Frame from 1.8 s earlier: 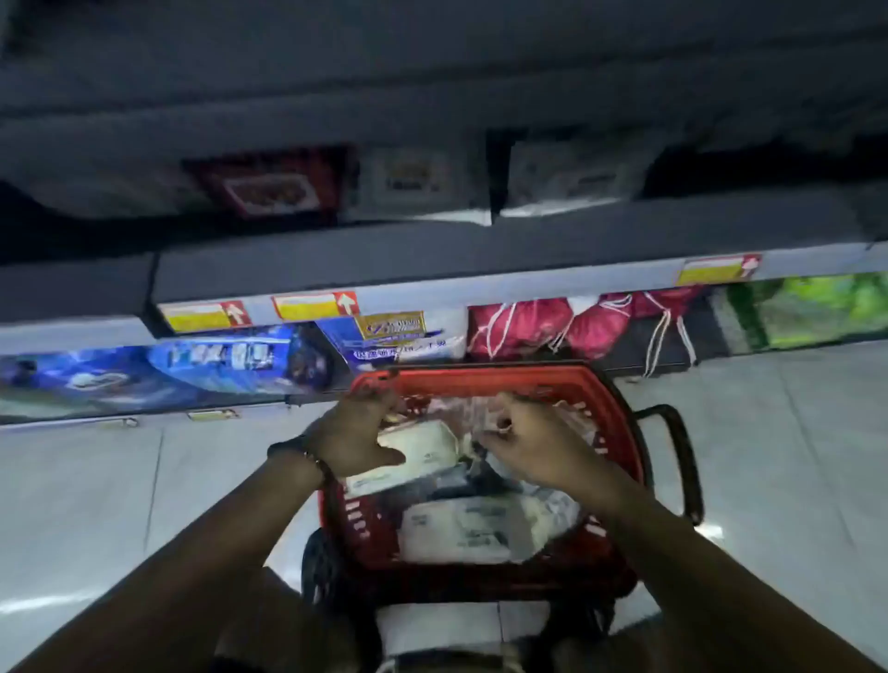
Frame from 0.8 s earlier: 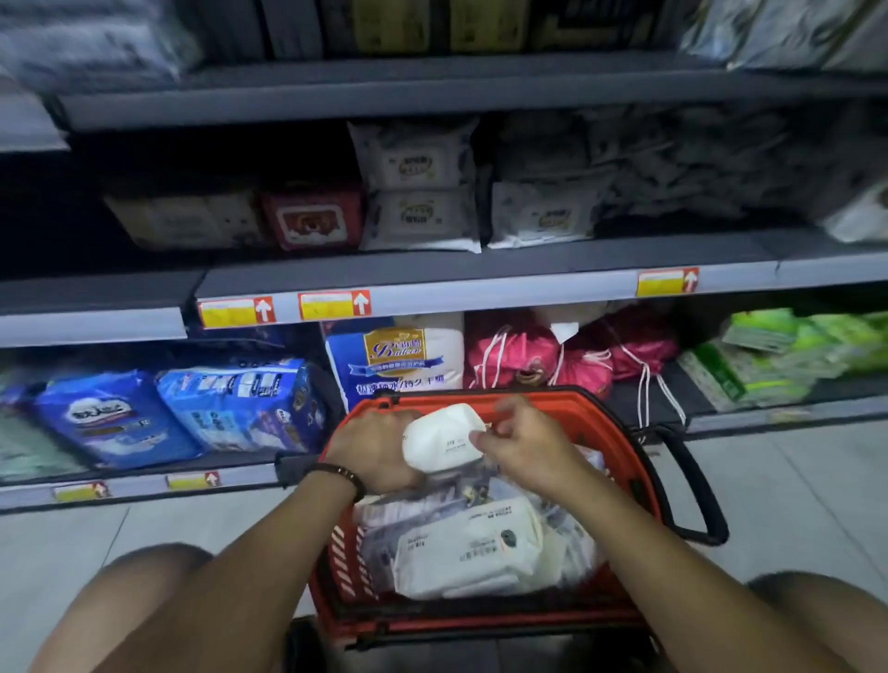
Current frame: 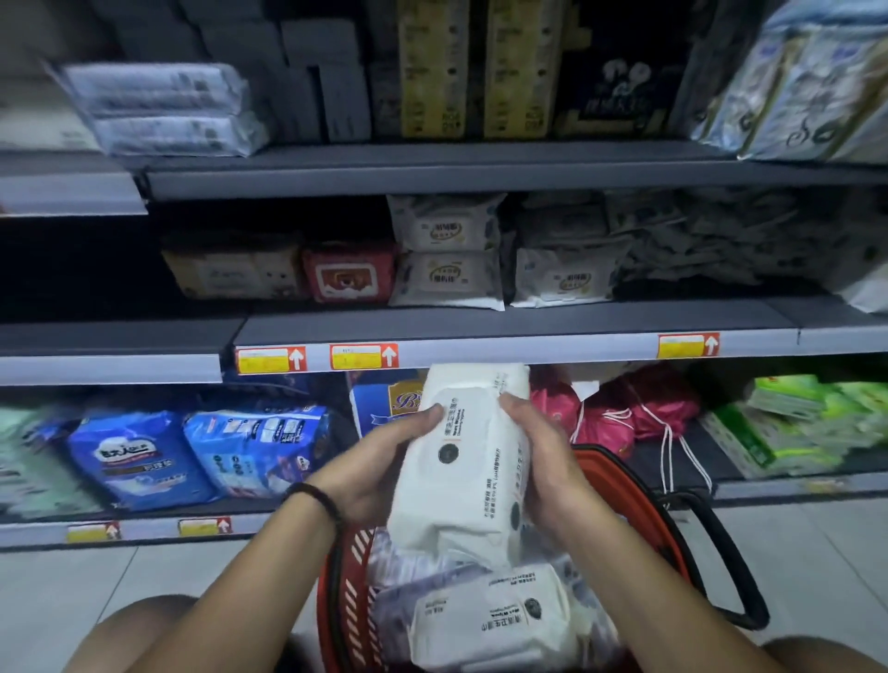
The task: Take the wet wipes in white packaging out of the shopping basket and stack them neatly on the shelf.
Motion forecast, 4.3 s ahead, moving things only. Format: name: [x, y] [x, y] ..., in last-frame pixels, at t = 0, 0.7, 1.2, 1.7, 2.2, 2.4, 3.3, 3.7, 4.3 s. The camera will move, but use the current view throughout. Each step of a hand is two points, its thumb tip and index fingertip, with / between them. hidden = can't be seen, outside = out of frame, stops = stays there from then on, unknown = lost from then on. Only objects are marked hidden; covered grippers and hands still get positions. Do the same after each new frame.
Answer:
white wet wipes pack: [463, 461] [304, 331] outside outside outside stops
white wet wipes pack: [497, 620] [497, 620] [497, 620] [497, 620] [497, 620] [497, 620] [497, 594] [502, 486] [425, 425]
left hand: [442, 421]/[473, 443] [252, 348]/[198, 314] outside [14, 193]/outside [249, 349]/[247, 328] [403, 523]/[402, 491] [493, 636]/[482, 560] [489, 487]/[482, 475] [372, 379]/[370, 367]
right hand: [488, 400]/[476, 413] [290, 422]/[377, 285] outside/[21, 59] outside/[36, 96] [230, 326]/[257, 311] [419, 476]/[438, 462] [506, 583]/[527, 534] [526, 446]/[535, 442] [456, 469]/[489, 412]

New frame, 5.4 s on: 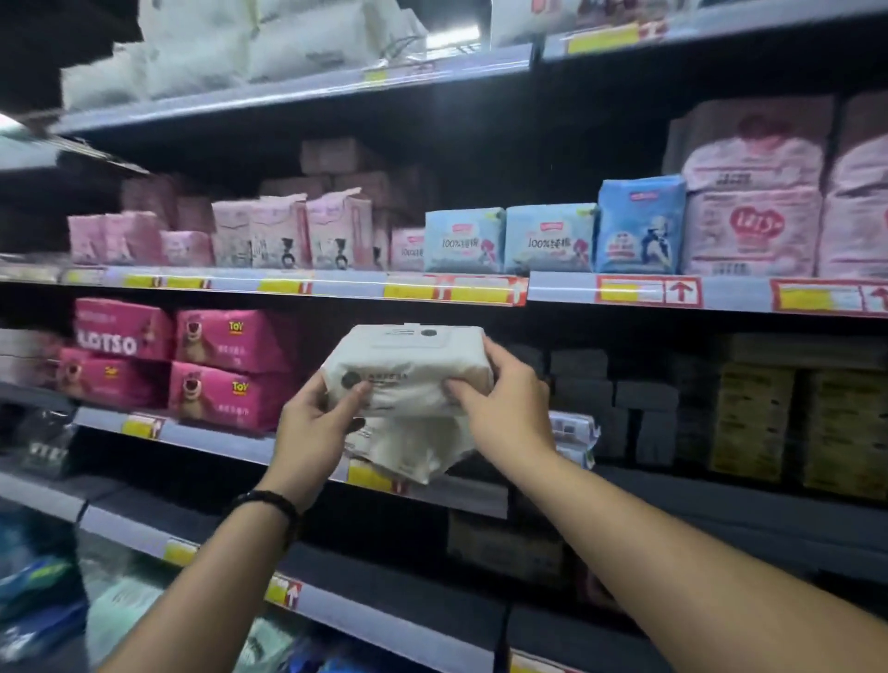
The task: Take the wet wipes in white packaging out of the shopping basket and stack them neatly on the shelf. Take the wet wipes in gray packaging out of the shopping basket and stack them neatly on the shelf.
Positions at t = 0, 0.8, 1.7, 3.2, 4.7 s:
left hand: [365, 388]/[365, 372] [382, 426]/[360, 397] outside outside outside
right hand: [447, 380]/[475, 331] [499, 458]/[497, 435] outside outside outside

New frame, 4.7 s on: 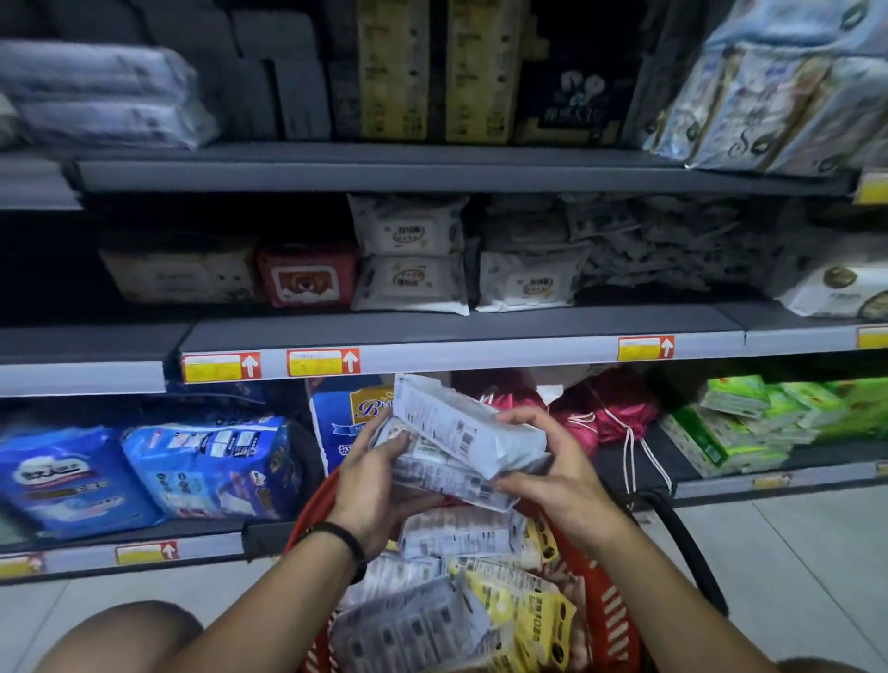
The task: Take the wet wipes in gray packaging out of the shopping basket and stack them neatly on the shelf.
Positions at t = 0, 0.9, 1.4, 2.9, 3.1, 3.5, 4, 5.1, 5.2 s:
pair of gray wet wipes packs: [458, 444] [385, 355] [188, 128] outside stops
pair of gray wet wipes packs: [409, 627] [409, 627] [409, 627] [409, 627] [409, 627] [411, 610] [415, 589] [382, 477] [378, 481]
left hand: [411, 438]/[404, 410] [286, 309]/[312, 320] [45, 68]/[52, 84] [181, 204]/[179, 182] [334, 439]/[331, 438] [387, 618]/[389, 551] [418, 605]/[410, 548] [372, 482]/[346, 454] [366, 471]/[337, 453]
right hand: [488, 491]/[498, 430] [444, 403]/[435, 315] [185, 149]/[259, 76] [247, 200]/[253, 196] [368, 418]/[372, 417] [442, 614]/[451, 573] [416, 590]/[431, 566] [479, 513]/[509, 525] [471, 506]/[502, 519]

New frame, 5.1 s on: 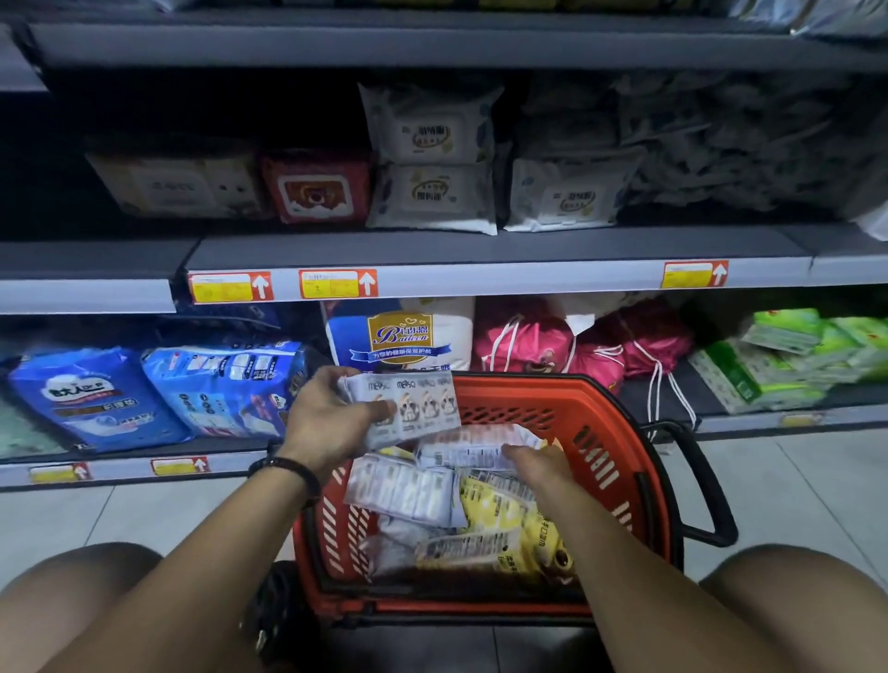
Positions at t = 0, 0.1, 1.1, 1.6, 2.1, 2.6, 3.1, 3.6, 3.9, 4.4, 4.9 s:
pair of gray wet wipes packs: [402, 404] [398, 406] [425, 438] [429, 403] [428, 371] [416, 308] [328, 53] outside outside outside outside
left hand: [392, 408]/[365, 380] [386, 397]/[355, 378] [369, 407]/[356, 403] [409, 368]/[424, 388] [384, 342]/[404, 360] [403, 350]/[367, 288] [287, 104]/[237, 30] outside outside outside [257, 8]/outside
right hand: [500, 441]/[529, 453] [491, 434]/[521, 447] [489, 441]/[499, 447] [443, 415]/[446, 355] [502, 410]/[527, 317] [466, 329]/[512, 299] [397, 90]/[452, 40] outside outside outside outside

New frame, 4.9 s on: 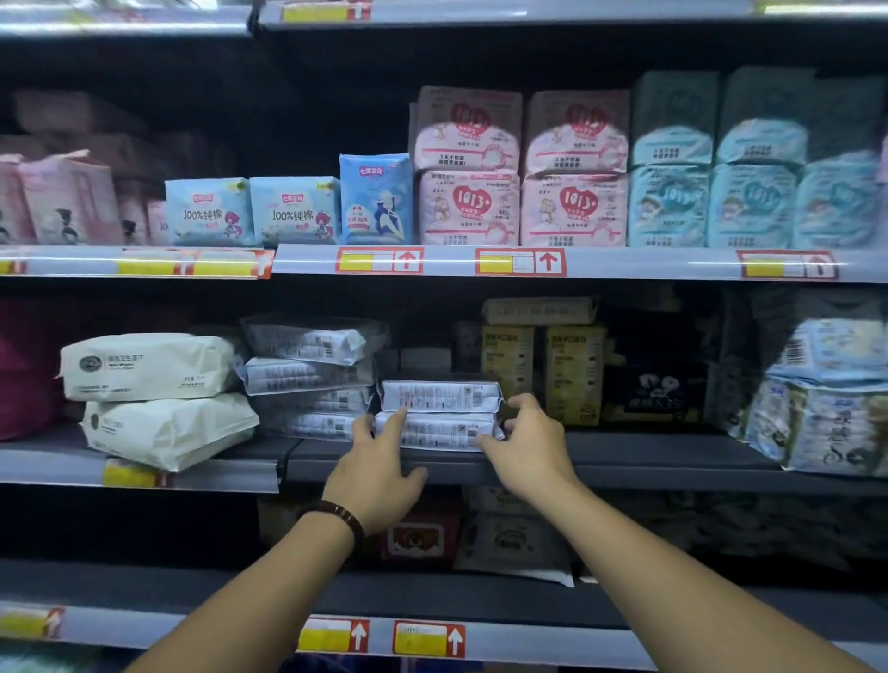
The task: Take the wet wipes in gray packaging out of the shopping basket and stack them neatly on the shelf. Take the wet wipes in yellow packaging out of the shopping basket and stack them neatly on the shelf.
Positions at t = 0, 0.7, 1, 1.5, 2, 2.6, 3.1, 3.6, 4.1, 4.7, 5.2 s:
gray wet wipes pack: hidden outside outside outside outside [513, 646] [439, 355] [439, 373] stops
left hand: [424, 464]/[403, 403] outside outside outside outside outside/[455, 645] [406, 381]/[395, 361] [412, 394]/[382, 347] outside outside outside
right hand: [480, 429]/[506, 401] outside outside outside outside outside [498, 357]/[502, 335] [508, 380]/[525, 347] outside outside outside

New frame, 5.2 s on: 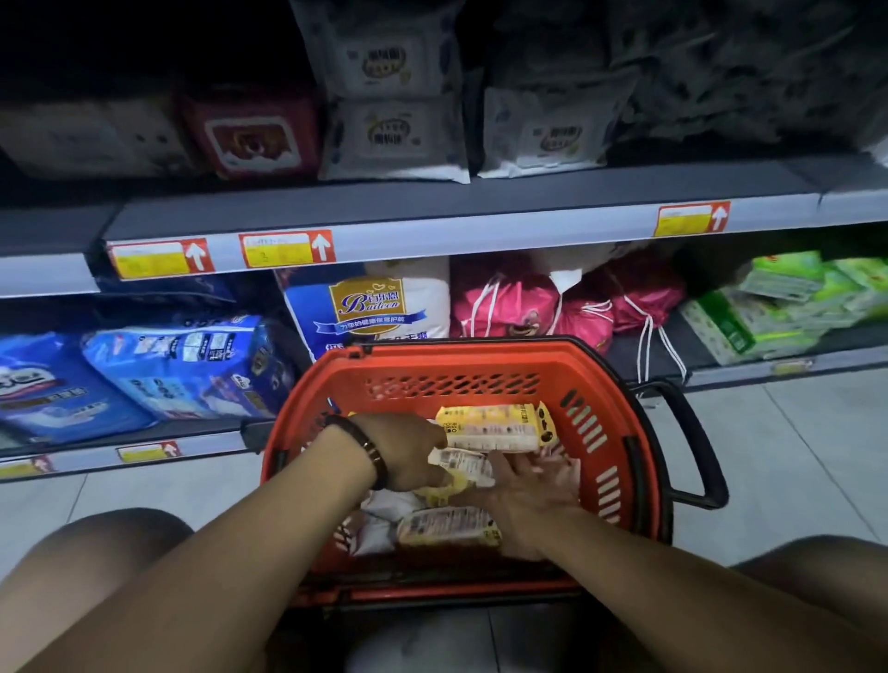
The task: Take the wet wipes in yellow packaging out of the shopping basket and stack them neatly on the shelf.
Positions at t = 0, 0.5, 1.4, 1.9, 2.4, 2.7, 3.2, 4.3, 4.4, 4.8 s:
pair of yellow wet wipes packs: [452, 500] [475, 478] [468, 394] [505, 350] [490, 290] [502, 275] [559, 96] outside outside outside
left hand: [452, 471]/[445, 435] [424, 467]/[407, 430] [474, 346]/[497, 353] [472, 286]/[479, 319] [430, 285]/[432, 266] [411, 231]/[400, 226] [474, 206]/[420, 108] outside outside outside
right hand: [508, 544]/[458, 492] [488, 495]/[479, 444] [496, 338]/[465, 340] [505, 279]/[515, 306] [560, 223]/[579, 192] [550, 254]/[570, 206] [625, 130]/[661, 100] outside outside outside

